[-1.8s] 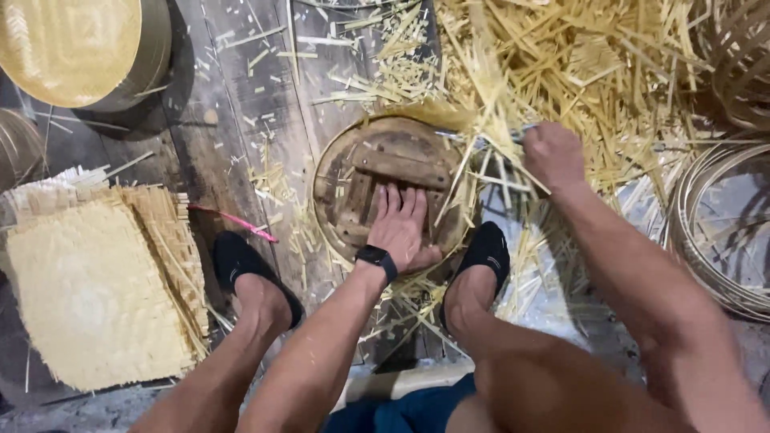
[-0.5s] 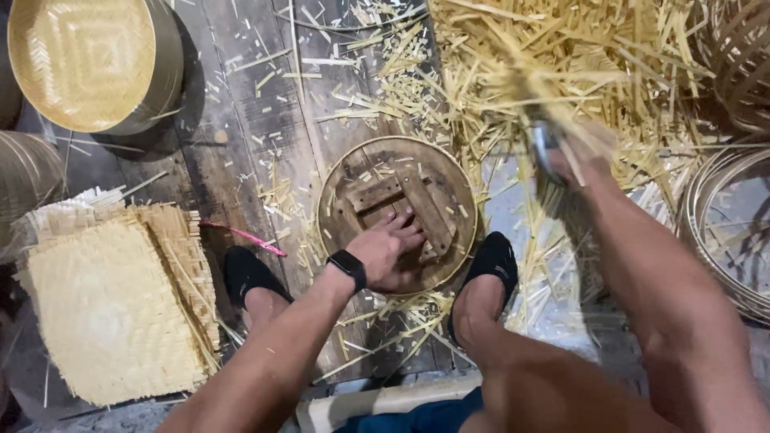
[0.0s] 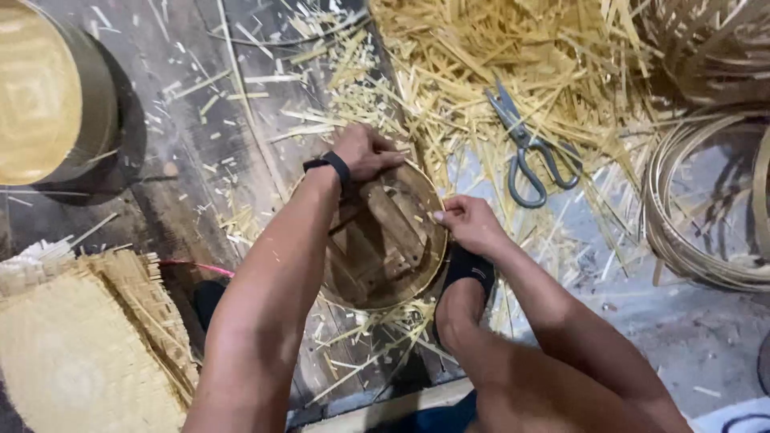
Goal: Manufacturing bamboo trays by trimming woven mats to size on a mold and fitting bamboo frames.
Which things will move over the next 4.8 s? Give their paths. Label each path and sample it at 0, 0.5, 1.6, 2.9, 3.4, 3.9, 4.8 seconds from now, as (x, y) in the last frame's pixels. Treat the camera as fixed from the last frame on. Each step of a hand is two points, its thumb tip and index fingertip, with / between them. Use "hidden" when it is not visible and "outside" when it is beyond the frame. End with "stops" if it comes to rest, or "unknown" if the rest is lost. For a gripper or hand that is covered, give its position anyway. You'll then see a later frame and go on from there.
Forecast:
round wooden mold: (375, 233) (375, 233) (375, 233) hidden (430, 211) (391, 166) (391, 166)
round woven bamboo tray: (371, 231) (366, 228) (341, 207) (389, 233) (179, 183) (310, 201) outside
left hand: (398, 157)/(391, 155) (357, 153)/(347, 155) (321, 258)/(314, 259) (451, 318)/(419, 246) (88, 187)/(98, 168) (212, 158)/(215, 162) (103, 176)/(103, 146)
right hand: (439, 214)/(442, 212) (439, 222)/(445, 224) (433, 210)/(436, 205) (494, 216)/(452, 202) (466, 192)/(420, 186) (433, 241)/(422, 245) (426, 257)/(428, 255)

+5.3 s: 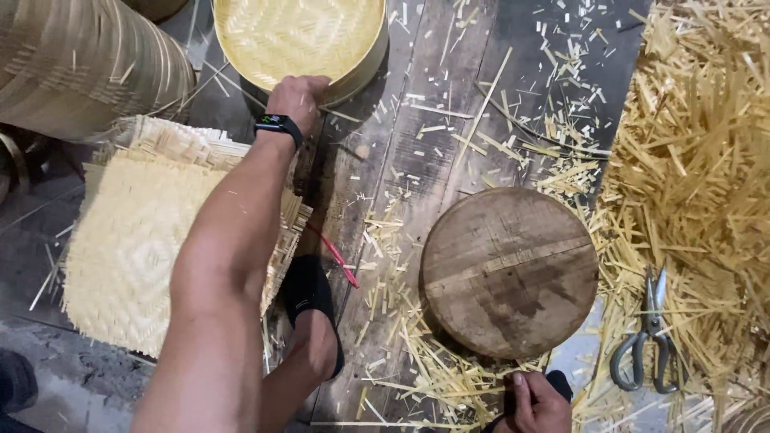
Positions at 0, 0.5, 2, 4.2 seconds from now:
round woven bamboo tray: (300, 24) (288, 52) stops
woven bamboo mat: (150, 253) (157, 260) (513, 280) (546, 275)
left hand: (311, 94)/(325, 87) (283, 249)/(212, 181) (418, 260)/(404, 258) outside
right hand: (520, 378)/(516, 374) (519, 367)/(519, 364) (588, 340)/(622, 326) unknown

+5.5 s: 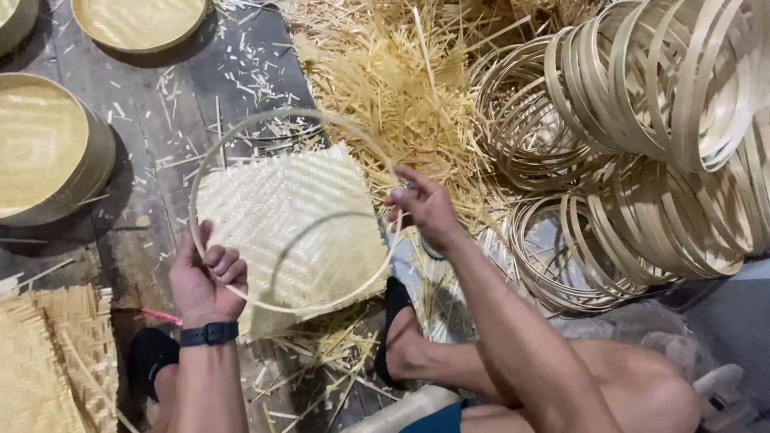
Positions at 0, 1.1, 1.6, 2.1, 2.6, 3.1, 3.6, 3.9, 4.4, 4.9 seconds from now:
woven bamboo mat: (292, 235) (292, 235) (292, 235) (292, 235) (292, 235) (317, 240) (305, 235) (300, 249) (298, 250) (292, 256)
bamboo hoop: (296, 210) (290, 241) (285, 240) (294, 250) (294, 256) (311, 246) (303, 237) (300, 251) (298, 251) (292, 258)
left hand: (189, 231)/(206, 238) (214, 270)/(202, 267) (210, 273)/(203, 267) (220, 270)/(215, 268) (235, 237)/(219, 225) (285, 174)/(283, 172) (285, 170)/(284, 177) (285, 176)/(282, 185) (284, 179)/(275, 193) (229, 213)/(225, 238)
right hand: (396, 190)/(396, 164) (355, 219)/(358, 210) (348, 221)/(353, 213) (362, 225)/(365, 220) (353, 243)/(358, 221) (301, 295)/(291, 282) (300, 164)/(306, 174) (306, 167)/(312, 171) (337, 174)/(341, 202) (338, 183)/(344, 204)

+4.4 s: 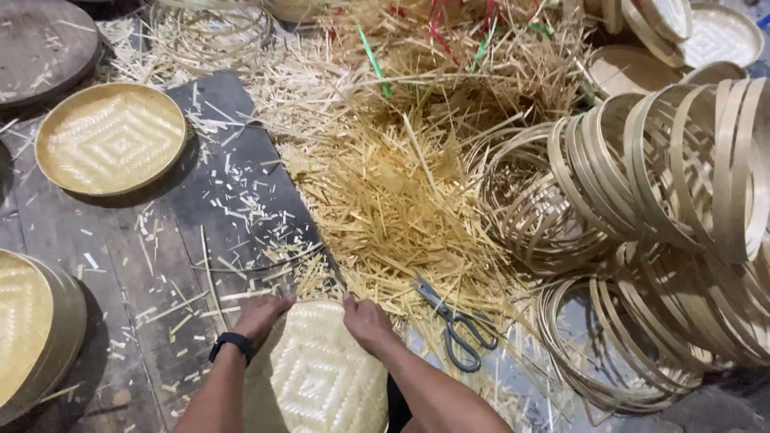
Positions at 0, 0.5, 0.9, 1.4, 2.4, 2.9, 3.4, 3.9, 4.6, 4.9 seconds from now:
metal scissors: (448, 316) (448, 316) (448, 316) (448, 316) (428, 308) (435, 345) (386, 343) (400, 344) (365, 340) (385, 344)
round wooden mold: hidden hidden hidden hidden (323, 392) (309, 400) (310, 406) (311, 407) (311, 414) (313, 416)
woven bamboo mat: (313, 382) (307, 383) (292, 360) (303, 372) (319, 389) (310, 393) (314, 402) (314, 410) stops
bamboo hoop: (313, 382) (307, 386) (292, 364) (303, 374) (324, 392) (309, 398) (309, 405) (311, 409) (310, 414) (312, 416)
left hand: (290, 301)/(281, 315) (235, 343)/(232, 370) (190, 396)/(187, 402) (204, 399)/(223, 408) (308, 361)/(246, 373) (364, 391)/(323, 352) (360, 406)/(329, 357) outside/(349, 376) (369, 409)/(319, 382) outside/(332, 392)
right hand: (346, 294)/(353, 319) (348, 301)/(357, 319) (433, 281)/(445, 283) (386, 337)/(389, 343) (442, 335)/(452, 312) (443, 387)/(445, 375) (396, 361)/(407, 334) (414, 354)/(420, 339) (386, 351)/(397, 336) (396, 350)/(401, 331)

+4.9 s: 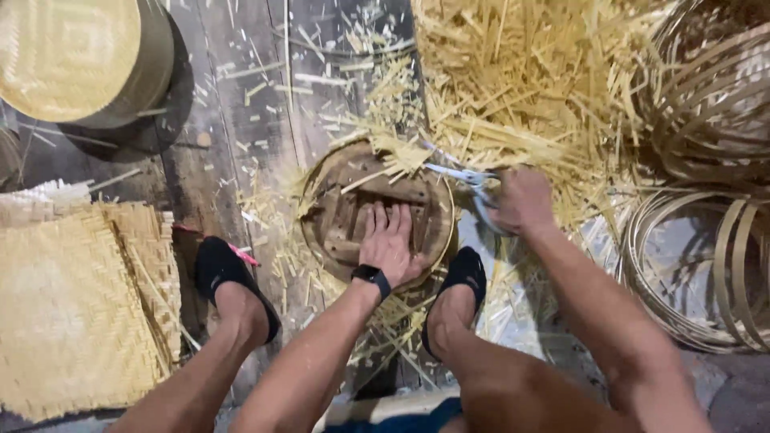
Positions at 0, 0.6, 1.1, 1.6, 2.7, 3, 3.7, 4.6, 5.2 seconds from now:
metal scissors: (473, 178) (449, 167) (478, 185) (483, 181) (452, 170) (482, 180) (472, 181) (457, 175) (467, 177)
round wooden mold: (378, 214) (380, 214) (380, 215) (377, 218) (380, 214) (376, 216) (384, 224) (382, 228) (392, 224)
woven bamboo mat: (378, 214) (379, 216) (375, 214) (373, 218) (378, 215) (376, 216) (383, 224) stops
bamboo hoop: (378, 214) (379, 216) (377, 215) (375, 218) (378, 215) (376, 216) (383, 224) stops
left hand: (420, 255)/(401, 202) (395, 267)/(404, 221) (378, 261)/(397, 224) (410, 253)/(396, 189) (435, 236)/(388, 198) (422, 258)/(395, 206) (395, 260)/(404, 223) (375, 265)/(403, 247) (375, 271)/(404, 253)
right hand: (481, 191)/(495, 173) (470, 186)/(489, 167) (500, 196)/(509, 186) (500, 181)/(506, 186) (475, 184)/(487, 176) (494, 195)/(496, 178) (492, 190)/(502, 181) (505, 174)/(499, 167) (506, 179)/(516, 178)

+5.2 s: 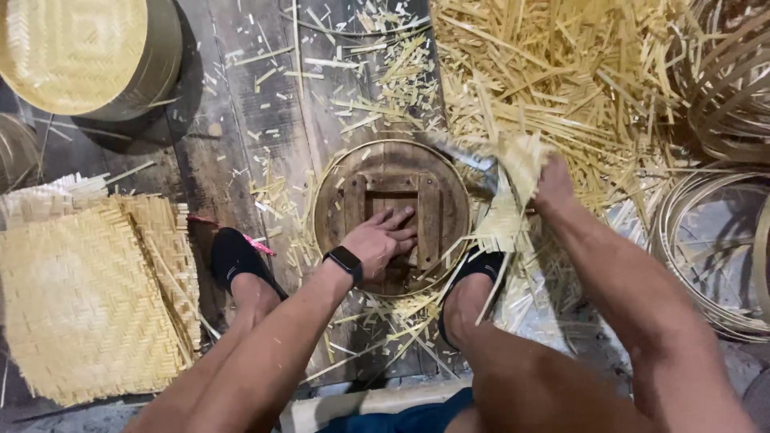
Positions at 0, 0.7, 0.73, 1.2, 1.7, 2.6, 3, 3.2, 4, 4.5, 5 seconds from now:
metal scissors: (479, 162) (549, 144) stops
round wooden mold: (391, 216) (391, 216) (391, 216) (391, 216) (391, 216) (391, 216) (391, 196) (385, 173) (421, 178) (403, 172) (388, 167)
woven bamboo mat: (391, 218) (399, 223) (399, 222) (394, 225) (388, 206) (394, 191) (397, 187) (356, 141) (310, 139) (362, 161) (247, 54)
bamboo hoop: (391, 218) (399, 223) (399, 222) (394, 225) (388, 206) (394, 191) (397, 187) (375, 158) (310, 139) (362, 161) (247, 54)
left hand: (384, 260)/(414, 241) (428, 141)/(424, 133) (436, 142)/(428, 133) (437, 149)/(418, 145) (325, 171)/(320, 172) (371, 264)/(369, 266) (336, 233)/(330, 235) (337, 214)/(319, 221) (182, 125)/(206, 165) (423, 189)/(399, 153) (249, 165)/(255, 162)
right hand: (520, 164)/(532, 162) (505, 199)/(516, 187) (490, 205)/(498, 196) (466, 209)/(473, 209) (459, 224)/(467, 220) (461, 226)/(467, 226) (450, 200)/(460, 181) (418, 162)/(401, 149) (495, 191)/(456, 185) (465, 238)/(464, 235) (465, 229)/(466, 229)

